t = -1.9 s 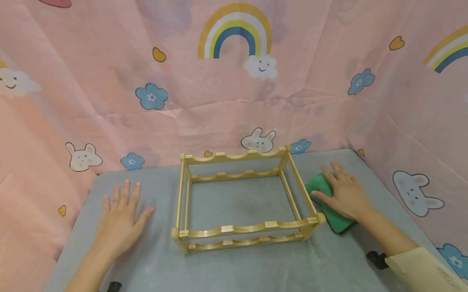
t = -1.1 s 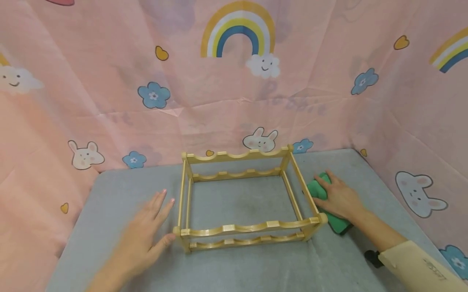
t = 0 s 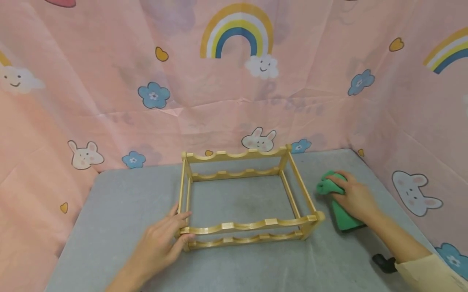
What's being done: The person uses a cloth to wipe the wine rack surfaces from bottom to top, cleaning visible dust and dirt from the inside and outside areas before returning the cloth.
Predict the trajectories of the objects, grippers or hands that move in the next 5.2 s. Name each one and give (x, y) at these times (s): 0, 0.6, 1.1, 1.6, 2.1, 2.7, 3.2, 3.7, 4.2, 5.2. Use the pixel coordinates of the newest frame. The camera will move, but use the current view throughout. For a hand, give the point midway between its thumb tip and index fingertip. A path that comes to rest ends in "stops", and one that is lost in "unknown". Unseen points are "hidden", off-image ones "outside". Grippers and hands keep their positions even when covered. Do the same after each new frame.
wooden wine rack: (244, 199) (242, 195) (237, 191) stops
green cloth: (341, 202) (356, 208) (343, 237) (317, 253) (298, 248) (278, 246) (248, 247) (224, 251) (231, 250) (302, 245)
left hand: (199, 231) (198, 226) (195, 216) (191, 217) (191, 217) unknown
right hand: (334, 186) (346, 188) (335, 227) (303, 247) (286, 244) (265, 243) (236, 246) (212, 253) (219, 249) (294, 237)

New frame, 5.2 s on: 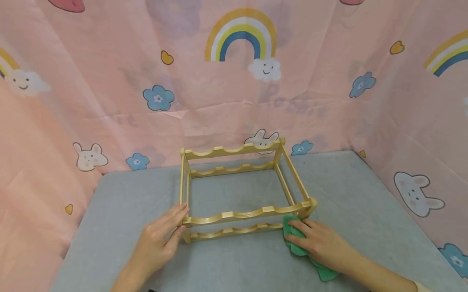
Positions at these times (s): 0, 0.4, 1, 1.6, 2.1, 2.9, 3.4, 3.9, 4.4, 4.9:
green cloth: (306, 245) (313, 243) (323, 235) (307, 232) (281, 231) (230, 235) (215, 237) (239, 235) (273, 231) (303, 226)
right hand: (298, 237) (306, 238) (320, 234) (301, 232) (274, 234) (220, 241) (206, 239) (230, 237) (265, 231) (299, 222)

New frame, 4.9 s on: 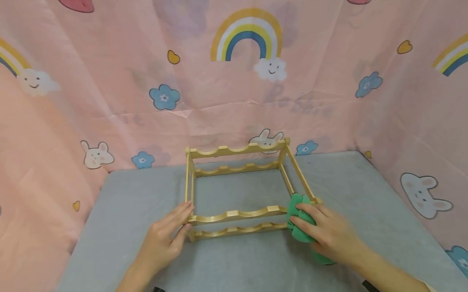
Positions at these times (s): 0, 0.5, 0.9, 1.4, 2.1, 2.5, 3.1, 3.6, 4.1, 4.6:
green cloth: (308, 226) (317, 226) (315, 203) (283, 157) (226, 162) (216, 172) (220, 177) (235, 176) (247, 172) (231, 175)
right hand: (304, 222) (312, 221) (307, 200) (277, 161) (222, 165) (212, 178) (217, 178) (232, 175) (243, 172) (224, 175)

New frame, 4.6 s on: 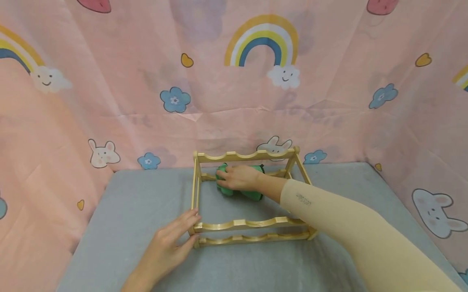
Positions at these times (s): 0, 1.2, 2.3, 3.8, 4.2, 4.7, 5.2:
green cloth: (238, 181) (221, 170) (275, 161) (238, 162) (269, 161) (274, 155) (301, 150)
right hand: (231, 180) (218, 171) (269, 158) (231, 165) (262, 160) (269, 155) (294, 147)

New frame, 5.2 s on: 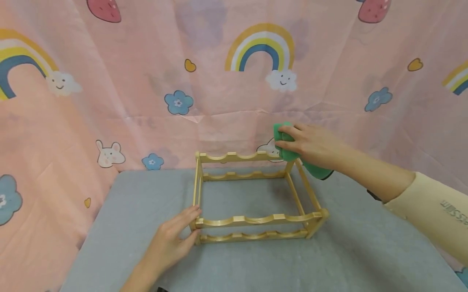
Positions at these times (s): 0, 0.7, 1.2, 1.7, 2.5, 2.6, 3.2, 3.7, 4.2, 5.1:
wooden wine rack: (253, 195) (253, 195) (253, 195) (253, 196) (254, 198) (255, 199) (265, 209) (270, 211) (267, 204) (263, 202)
green cloth: (298, 150) (353, 164) (364, 196) (368, 208) (369, 211) (371, 211) (378, 211) (385, 211) (384, 210) (381, 218)
left hand: (208, 221) (240, 211) (290, 220) (315, 220) (318, 223) (318, 226) (304, 254) (278, 262) (248, 241) (236, 223)
right hand: (291, 148) (347, 162) (356, 187) (359, 199) (361, 201) (362, 201) (370, 201) (377, 201) (376, 200) (374, 203)

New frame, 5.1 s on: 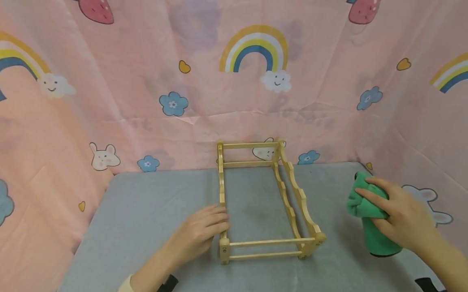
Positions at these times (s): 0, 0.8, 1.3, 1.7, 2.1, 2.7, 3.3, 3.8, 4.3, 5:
green cloth: (374, 213) (345, 247) (330, 258) (320, 259) (312, 263) (302, 267) (270, 267) (259, 268) (282, 266) (307, 270)
left hand: (233, 223) (234, 238) stops
right hand: (367, 199) (340, 243) (322, 270) (307, 276) (299, 277) (288, 284) (255, 278) (243, 278) (265, 276) (298, 288)

